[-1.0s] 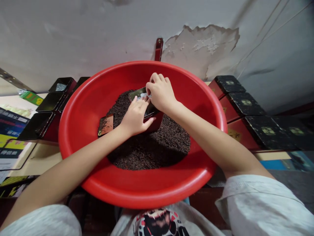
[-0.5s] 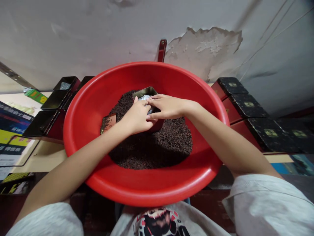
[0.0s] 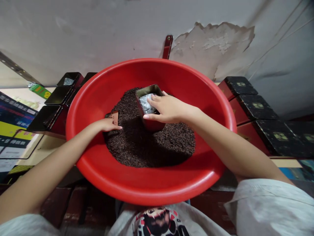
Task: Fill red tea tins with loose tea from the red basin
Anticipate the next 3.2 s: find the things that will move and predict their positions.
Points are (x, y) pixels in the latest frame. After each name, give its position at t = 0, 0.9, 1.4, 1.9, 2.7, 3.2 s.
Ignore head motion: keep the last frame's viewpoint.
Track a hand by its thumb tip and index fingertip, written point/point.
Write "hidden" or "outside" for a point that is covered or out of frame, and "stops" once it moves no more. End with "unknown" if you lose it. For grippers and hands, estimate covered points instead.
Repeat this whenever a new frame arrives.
black tin lid with gold emblem: (112, 120) (114, 82) (142, 92) (146, 93) (152, 96) (153, 97)
translucent plastic liner bag: (147, 103) (154, 100) (154, 100) hidden hidden hidden
left hand: (123, 128)/(114, 128) (98, 73)/(108, 78) (127, 99)/(133, 100) (146, 102)/(137, 96) (160, 114)/(147, 99) (159, 116)/(151, 109)
right hand: (142, 118)/(146, 100) (162, 81)/(155, 79) (157, 92)/(153, 89) (154, 87)/(152, 83) (157, 90)/(153, 83) (151, 97)/(149, 82)

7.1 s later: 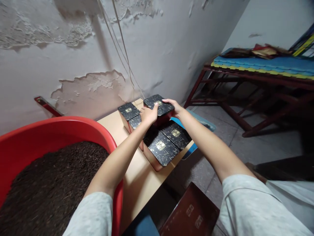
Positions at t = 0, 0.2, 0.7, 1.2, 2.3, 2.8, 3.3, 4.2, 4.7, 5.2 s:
black tin lid with gold emblem: (158, 104) (157, 110) (158, 115) (160, 115) (159, 118) stops
left hand: (155, 102)/(145, 107) (156, 109)/(144, 111) (157, 115)/(151, 111) (164, 120)/(155, 112) (97, 204)/(93, 211) unknown
right hand: (162, 101)/(160, 104) (161, 106)/(160, 110) (157, 113)/(155, 114) (158, 113)/(156, 114) (90, 202)/(85, 198) outside outside unknown

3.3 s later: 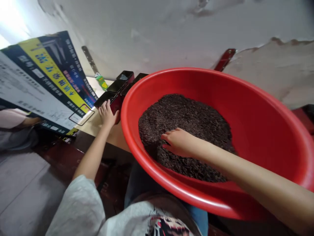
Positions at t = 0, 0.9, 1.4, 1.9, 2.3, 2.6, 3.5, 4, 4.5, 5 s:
red tea tin: (109, 104) (84, 103) (175, 97) (208, 101) (193, 103) (205, 106) (208, 104) (206, 102) (205, 112) (213, 115)
black tin lid with gold underside: hidden (90, 104) (171, 100) (205, 98) (210, 106) (213, 110) (158, 101) (169, 104) stops
translucent plastic liner bag: hidden hidden hidden hidden hidden hidden (214, 108) (207, 109) (203, 119) (207, 101)
left hand: (117, 110)/(108, 101) (105, 114)/(68, 110) (166, 118)/(151, 83) (194, 106)/(196, 84) (190, 116)/(191, 118) (201, 109)/(200, 107) (162, 89)/(155, 91) (205, 115)/(211, 107) (189, 117)/(190, 119) (214, 93)/(202, 88)
right hand: (163, 143)/(164, 140) (100, 90)/(101, 97) (199, 89)/(191, 98) unknown

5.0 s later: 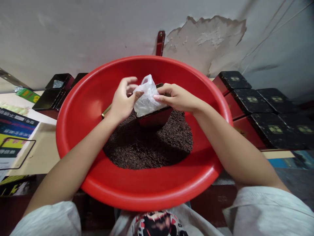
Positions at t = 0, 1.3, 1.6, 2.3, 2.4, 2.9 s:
red tea tin: (154, 112) (159, 107) (157, 107) (150, 112) stops
translucent plastic liner bag: (147, 97) (157, 94) (157, 94) (152, 95) (152, 94) (152, 96)
left hand: (147, 89)/(139, 84) (151, 113)/(155, 113) (151, 114)/(154, 113) (134, 101)/(127, 95) (134, 102)/(129, 97) (136, 101)/(131, 100)

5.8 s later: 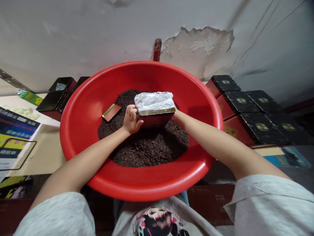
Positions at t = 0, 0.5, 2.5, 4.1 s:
red tea tin: (155, 116) (149, 112) (144, 108) (145, 109)
translucent plastic liner bag: (155, 102) (149, 96) (144, 98) (145, 107)
left hand: (142, 124)/(140, 114) (137, 109)/(133, 105) (130, 112)/(128, 115) (136, 97)/(138, 105)

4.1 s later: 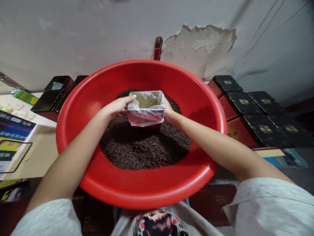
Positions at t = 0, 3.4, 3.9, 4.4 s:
red tea tin: (146, 110) (159, 127) (158, 125) (144, 93)
translucent plastic liner bag: (146, 108) (159, 125) (157, 126) (144, 95)
left hand: (137, 97)/(139, 106) (143, 116)/(147, 115) (135, 118)/(139, 119) (131, 106)/(133, 94)

